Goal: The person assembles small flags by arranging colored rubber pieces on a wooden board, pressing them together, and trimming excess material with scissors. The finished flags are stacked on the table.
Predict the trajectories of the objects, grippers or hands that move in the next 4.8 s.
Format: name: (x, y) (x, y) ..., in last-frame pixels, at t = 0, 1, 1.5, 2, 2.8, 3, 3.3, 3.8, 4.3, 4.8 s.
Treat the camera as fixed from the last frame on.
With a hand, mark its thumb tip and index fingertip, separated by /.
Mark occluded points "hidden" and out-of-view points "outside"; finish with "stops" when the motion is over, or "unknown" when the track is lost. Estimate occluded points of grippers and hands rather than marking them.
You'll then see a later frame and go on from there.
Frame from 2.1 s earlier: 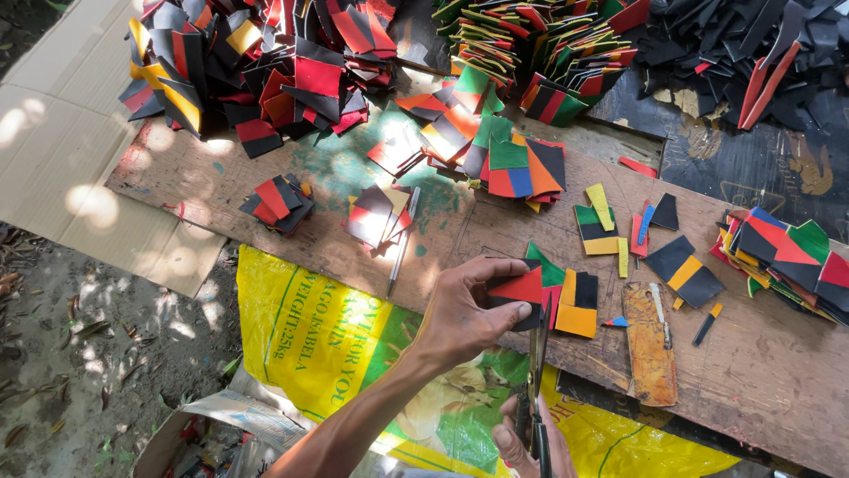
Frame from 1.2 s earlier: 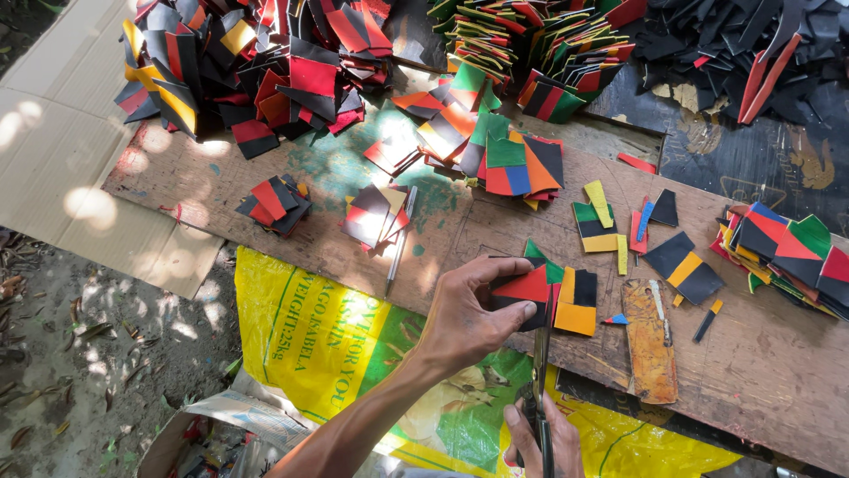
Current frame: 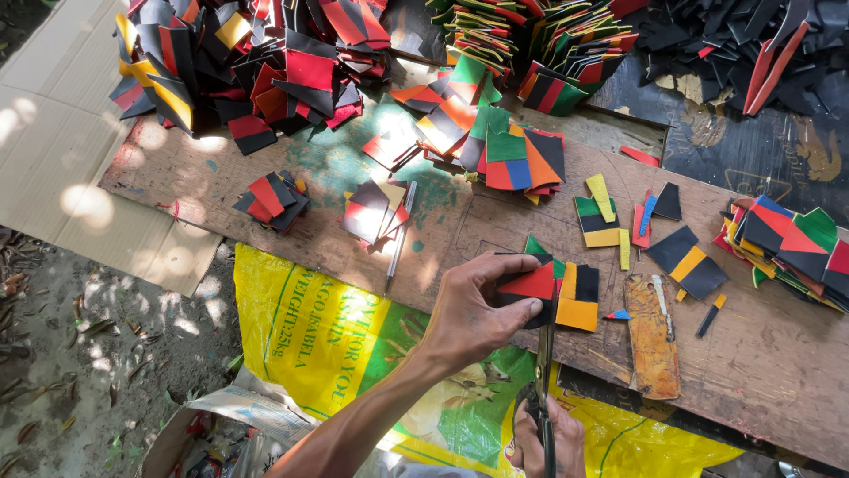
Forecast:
black-handled scissors: (543, 385) (552, 395) (562, 383) (564, 391) (728, 432) (817, 438) (802, 411) (807, 389) stops
black rubber piece with red triangle: (531, 287) (542, 307) (552, 319) (555, 323) (524, 264) (486, 272) (501, 271) (515, 271) (517, 267) (508, 272)
left hand: (537, 306)/(538, 263) (546, 323)/(552, 284) (550, 336)/(563, 295) (554, 339)/(567, 299) (523, 299)/(546, 242) (476, 276)/(475, 227) (496, 261)/(489, 245) (501, 261)/(504, 248) (501, 278)/(502, 220) (495, 280)/(484, 276)
right hand: (523, 416)/(519, 422) (522, 406)/(521, 413) (534, 400)/(531, 406) (536, 405)/(532, 418) (683, 454)/(694, 465) (752, 444)/(782, 460) (757, 443)/(804, 460) (588, 340)/(589, 317) (536, 308)/(533, 270) (528, 307)/(531, 271)

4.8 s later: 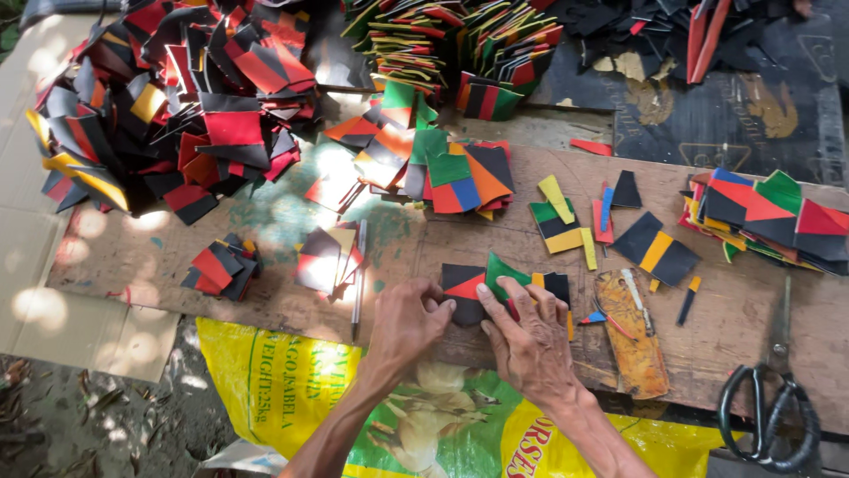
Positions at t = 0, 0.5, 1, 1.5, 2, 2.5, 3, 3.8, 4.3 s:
left hand: (451, 304)/(441, 300) (461, 330)/(462, 280) (455, 331)/(468, 286) (459, 328)/(468, 285) (458, 325)/(468, 282) (460, 327)/(470, 282) (439, 328)/(425, 255) (431, 309)/(422, 273) (411, 302)/(404, 291)
right hand: (488, 327)/(482, 290) (522, 346)/(526, 292) (507, 340)/(509, 290) (509, 344)/(515, 271) (523, 315)/(532, 253) (509, 327)/(518, 257) (557, 348)/(564, 292) (540, 348)/(542, 301) (681, 309)/(685, 300)

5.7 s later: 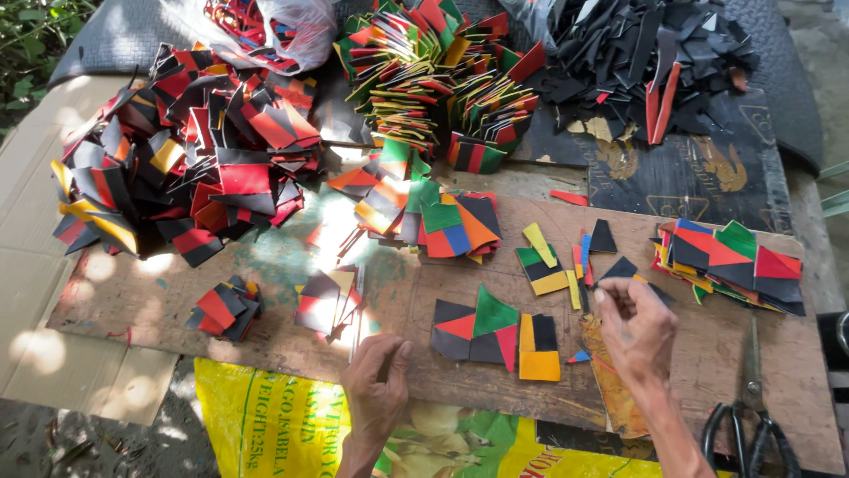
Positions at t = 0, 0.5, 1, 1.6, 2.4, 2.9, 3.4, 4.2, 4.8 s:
yellow and black rubber piece: (539, 347) (539, 347) (539, 347) (539, 347) (548, 350) (547, 355) (551, 351) (555, 355) (541, 348)
narrow blue rubber strip: (585, 254) (585, 247) (543, 342) (515, 355) (521, 308) (529, 337) (531, 320) (525, 345) (519, 341)
left hand: (407, 347)/(399, 342) (402, 350)/(394, 345) (419, 349)/(415, 339) (504, 348)/(509, 336) (505, 306)/(508, 296) (523, 348)/(520, 341) (516, 332)/(519, 322) (503, 339)/(517, 322) (503, 363)/(513, 329)
right hand: (603, 294)/(604, 288) (578, 257)/(592, 253) (554, 360)/(558, 330) (522, 392)/(533, 361) (554, 378)/(559, 327) (551, 347)/(559, 319) (548, 394)/(551, 334) (555, 394)/(552, 337) (537, 389)/(534, 334)

